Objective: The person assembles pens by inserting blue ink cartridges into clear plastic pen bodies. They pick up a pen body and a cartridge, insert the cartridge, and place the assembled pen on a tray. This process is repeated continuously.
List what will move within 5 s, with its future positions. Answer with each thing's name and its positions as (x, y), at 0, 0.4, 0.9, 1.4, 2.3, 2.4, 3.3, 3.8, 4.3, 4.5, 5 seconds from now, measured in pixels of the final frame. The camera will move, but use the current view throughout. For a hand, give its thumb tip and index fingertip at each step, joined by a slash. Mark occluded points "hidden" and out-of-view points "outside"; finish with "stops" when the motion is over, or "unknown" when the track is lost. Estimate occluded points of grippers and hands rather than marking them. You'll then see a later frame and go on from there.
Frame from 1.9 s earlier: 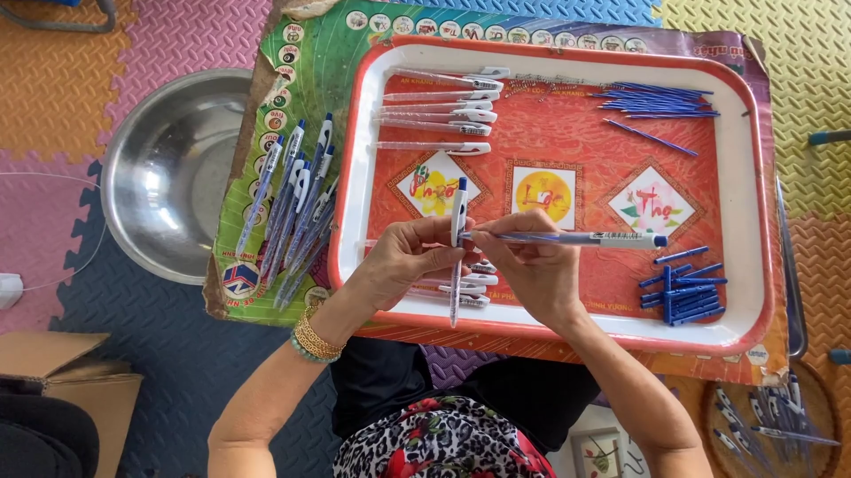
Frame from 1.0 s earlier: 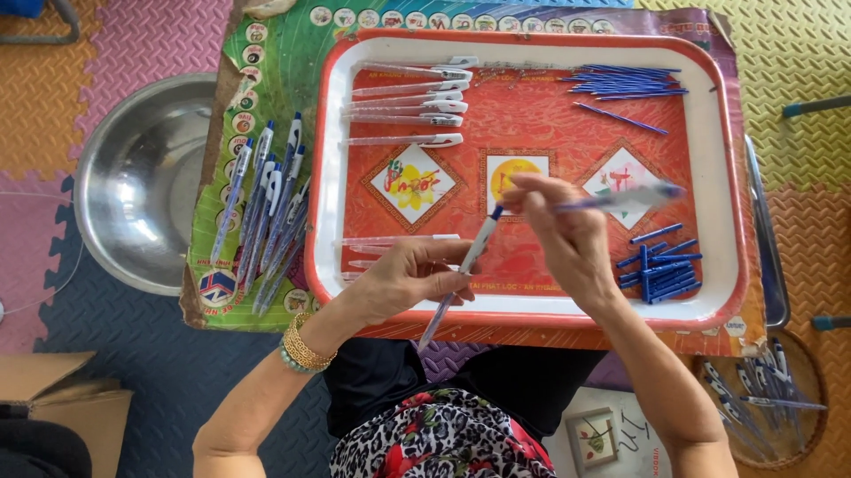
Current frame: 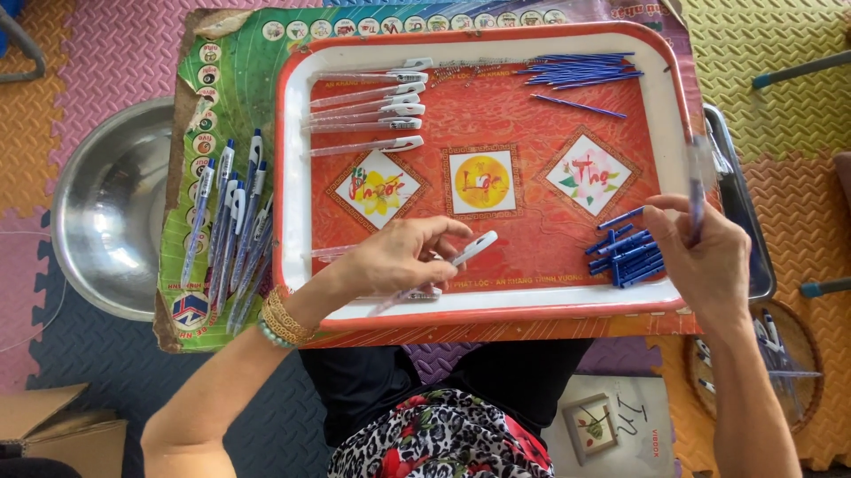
blue and white click pen: (695, 186) (551, 169) (599, 150) (600, 145) (660, 100) (672, 101) (639, 216) (562, 237) (550, 243) (534, 286) (558, 200)
clear pen body with white clip: (439, 270) (426, 222) (409, 160) (373, 165) (365, 159) stops
clear pen body with white clip: (198, 223) (198, 223) (198, 223) (198, 223) (198, 223) (213, 208) (390, 230) (446, 258) (442, 260) (445, 261) (455, 283)
short blue pen plunger: hidden hidden hidden hidden hidden hidden (388, 161) (455, 191) (448, 192) (448, 191) (490, 223)
thin blue ink cartridge: hidden hidden (553, 173) (545, 167) (589, 113) stops
left hand: (455, 274)/(472, 237) (486, 210)/(492, 213) (438, 185)/(443, 191) (369, 173)/(379, 153) (302, 120)/(288, 139) (242, 182)/(224, 150) (397, 238)/(406, 208) (452, 264)/(464, 230) (453, 264)/(461, 232) (455, 265)/(458, 233) (464, 286)/(480, 256)
right hand: (651, 211)/(649, 212) (527, 193)/(500, 197) (580, 174)/(578, 175) (584, 168)/(581, 171) (651, 118)/(646, 101) (654, 125)/(650, 112) (581, 204)/(548, 237) (470, 244)/(489, 235) (460, 243)/(477, 237) (452, 253)/(465, 257) (497, 212)/(479, 213)

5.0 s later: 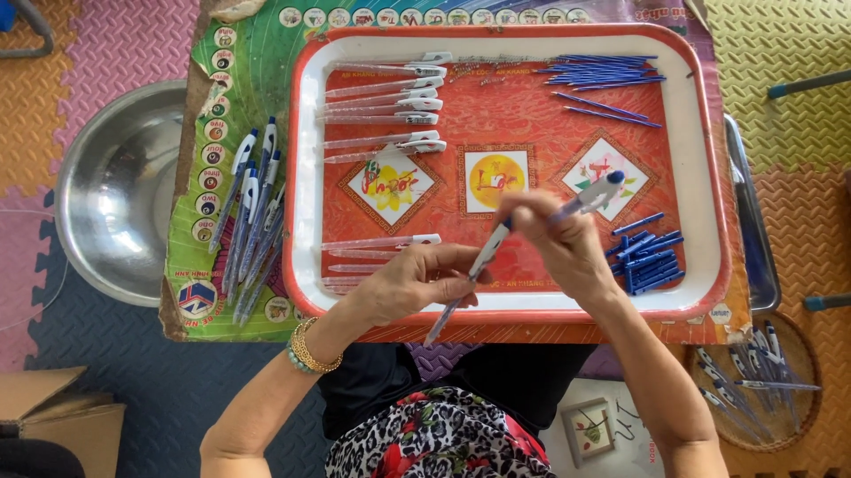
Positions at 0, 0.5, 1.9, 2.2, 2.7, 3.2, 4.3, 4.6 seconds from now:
blue and white click pen: (578, 203) (727, 142) (695, 74) (643, 92) (611, 92) (518, 181) (460, 220) (485, 151)
clear pen body with white clip: (468, 281) (459, 322) (463, 52) (434, 116) (387, 232) stops
short blue pen plunger: (507, 223) (617, 197) hidden hidden hidden hidden hidden hidden
thin blue ink cartridge: hidden (524, 230) (610, 113) (606, 136) (606, 98) stops
left hand: (477, 286)/(494, 256) (468, 326)/(496, 262) (478, 73)/(477, 63) (459, 104)/(439, 124) (363, 210)/(376, 195) (269, 217)/(258, 198) (270, 223)/(259, 200) (272, 223)/(261, 200)
right hand: (515, 212)/(496, 212) (659, 160)/(645, 177) (660, 107)/(666, 91) (625, 128)/(617, 129) (599, 120)/(600, 114) (508, 228)/(489, 216) (448, 242)/(435, 212) (465, 179)/(460, 154)

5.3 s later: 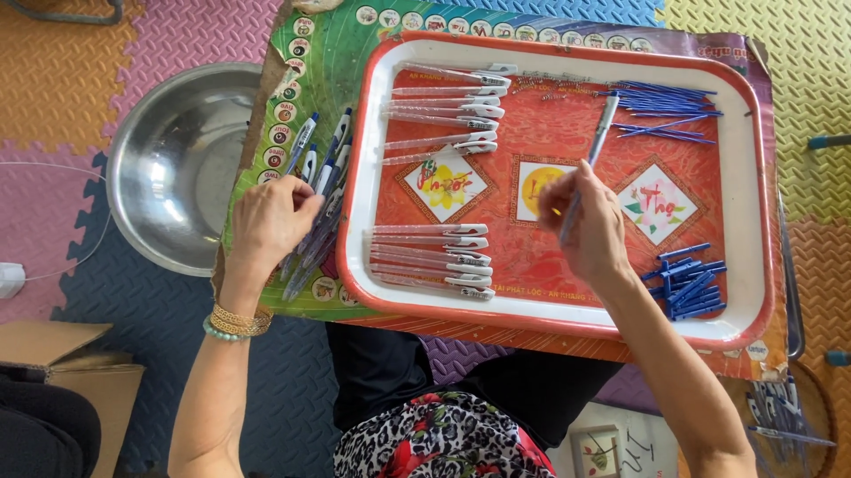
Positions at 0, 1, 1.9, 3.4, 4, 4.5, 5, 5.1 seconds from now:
blue and white click pen: (589, 162) (597, 208) (589, 247) (628, 213) (709, 213) (636, 186) (712, 142) (706, 140)
clear pen body with white clip: hidden (318, 217) (488, 244) (527, 283) (513, 267) (558, 180) (519, 136) (518, 133)
short blue pen plunger: hidden (338, 167) (502, 185) (563, 241) (668, 254) (669, 235) stops
thin blue ink cartridge: hidden hidden hidden hidden hidden (607, 220) (624, 158) (624, 158)
left hand: (320, 201)/(310, 200) (327, 215)/(324, 203) (486, 256)/(494, 222) (520, 292)/(543, 249) (503, 276)/(533, 249) (567, 198)/(567, 207) (527, 154)/(515, 158) (524, 143)/(521, 148)
right hand: (586, 167)/(559, 190) (561, 213)/(547, 222) (516, 237)/(530, 231) (570, 232)/(555, 244) (690, 228)/(721, 269) (598, 188)/(567, 192) (660, 168)/(650, 169) (659, 167)/(651, 167)

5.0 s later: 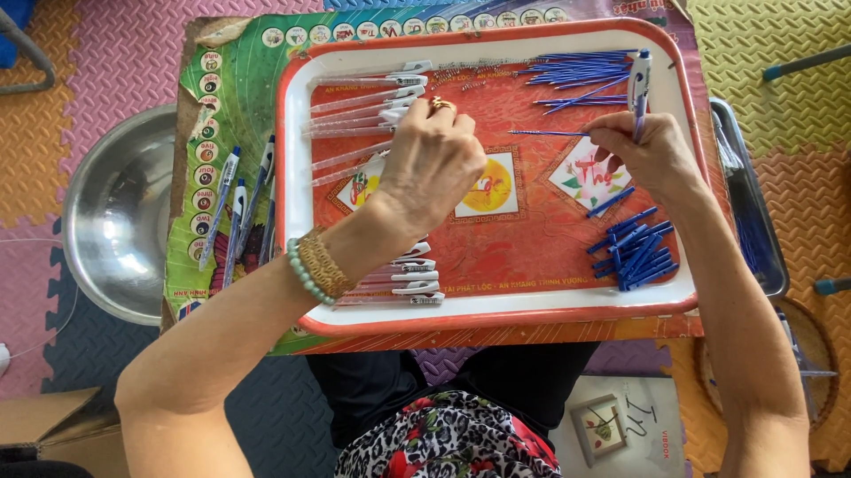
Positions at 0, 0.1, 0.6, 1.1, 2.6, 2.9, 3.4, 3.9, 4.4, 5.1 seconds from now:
blue and white click pen: (640, 100) (634, 98) (631, 118) (644, 103) (627, 227) (699, 236) (574, 246) (549, 248) (555, 267) (555, 190)
clear pen body with white clip: (425, 135) (420, 134) (373, 237) hidden (362, 242) stops
clear pen body with white clip: (219, 208) (219, 208) (219, 208) (219, 208) (219, 208) (217, 205) (385, 238) (443, 260) (448, 263) (459, 283)
short blue pen plunger: hidden hidden hidden hidden (238, 149) (241, 149) (387, 161) (458, 190) (460, 193) (491, 223)
thin blue ink cartridge: (552, 133) (552, 132) (544, 152) (568, 140) (581, 131) stops
left hand: (455, 147)/(443, 153) (448, 136)/(445, 142) (392, 229)/(400, 220) (499, 162)/(500, 153) (210, 219)/(189, 199) (229, 217)/(219, 195) (390, 243)/(403, 217) (449, 268)/(458, 219) (456, 268)/(460, 230) (467, 290)/(482, 256)
right hand: (595, 134)/(586, 137) (594, 133)/(587, 135) (591, 150)/(582, 148) (608, 133)/(605, 127) (651, 230)/(627, 217) (661, 222)/(636, 230) (496, 249)/(504, 238) (473, 240)/(481, 236) (468, 246)/(479, 249) (497, 222)/(478, 217)

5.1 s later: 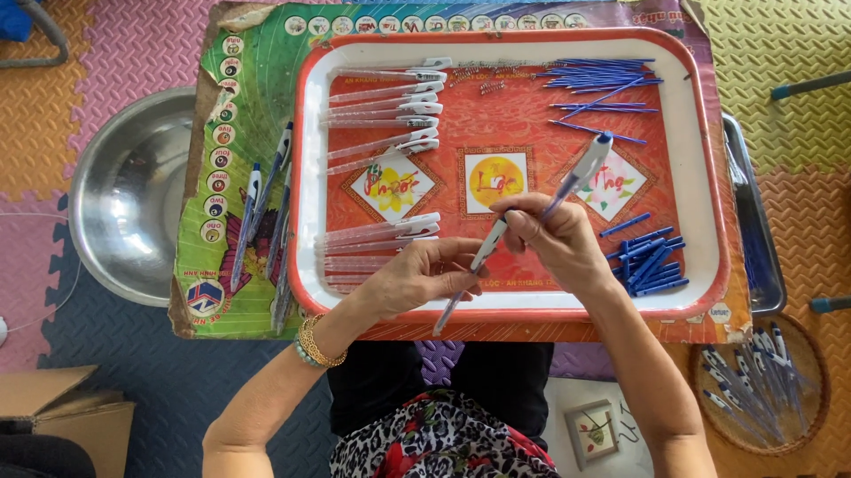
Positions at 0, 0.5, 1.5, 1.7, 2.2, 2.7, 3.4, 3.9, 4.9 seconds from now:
blue and white click pen: (572, 183) (665, 135) (557, 154) (557, 143) (554, 148) (599, 110) (591, 125) (618, 121) (558, 230)
clear pen body with white clip: (472, 272) (464, 296) (500, 148) (486, 137) (517, 161) (491, 117) (385, 212) (367, 220) (367, 220)
clear pen body with white clip: (245, 228) (245, 228) (245, 228) (245, 228) (245, 228) (245, 228) (245, 228) (249, 221) (452, 238)
short blue pen plunger: (505, 215) (572, 194) hidden hidden hidden hidden hidden hidden hidden
short blue pen plunger: hidden hidden hidden hidden hidden hidden hidden (259, 169) (464, 177)
thin blue ink cartridge: hidden hidden (549, 168) (552, 161) (573, 166) (584, 135) hidden hidden hidden
left hand: (479, 279)/(495, 247) (470, 300)/(494, 243) (495, 160)/(497, 164) (472, 148)/(477, 155) (521, 166)/(523, 166) (489, 135)/(500, 98) (384, 208)/(400, 197) (264, 225)/(242, 184) (463, 245)/(466, 211)
right hand: (512, 213)/(494, 208) (612, 161)/(602, 167) (552, 181)/(548, 165) (571, 171)/(573, 172) (562, 175)/(573, 166) (607, 135)/(620, 128) (576, 148)/(573, 153) (612, 151)/(584, 191) (485, 225)/(494, 217)

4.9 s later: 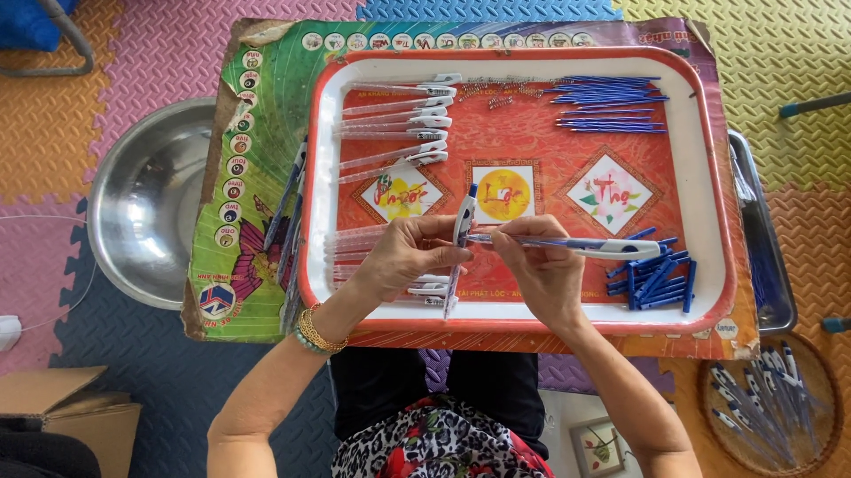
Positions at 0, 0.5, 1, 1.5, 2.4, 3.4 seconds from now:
blue and white click pen: (565, 244) (566, 250) (558, 287) (585, 262) (602, 203) (594, 165)
clear pen body with white clip: (460, 250) (463, 248) (470, 253) (478, 249) (492, 256) (483, 167)
short blue pen plunger: (473, 190) (476, 188) (484, 188) (499, 185) (555, 229) hidden
left hand: (470, 257)/(474, 224) (480, 254)/(479, 224) (488, 250)/(486, 223) (496, 249)/(498, 227) (508, 264)/(527, 232) (550, 183)/(529, 193)
right hand: (493, 238)/(502, 230) (488, 237)/(494, 230) (489, 249)/(500, 249) (499, 238)/(509, 238) (559, 216)/(554, 247) (553, 191)/(529, 180)

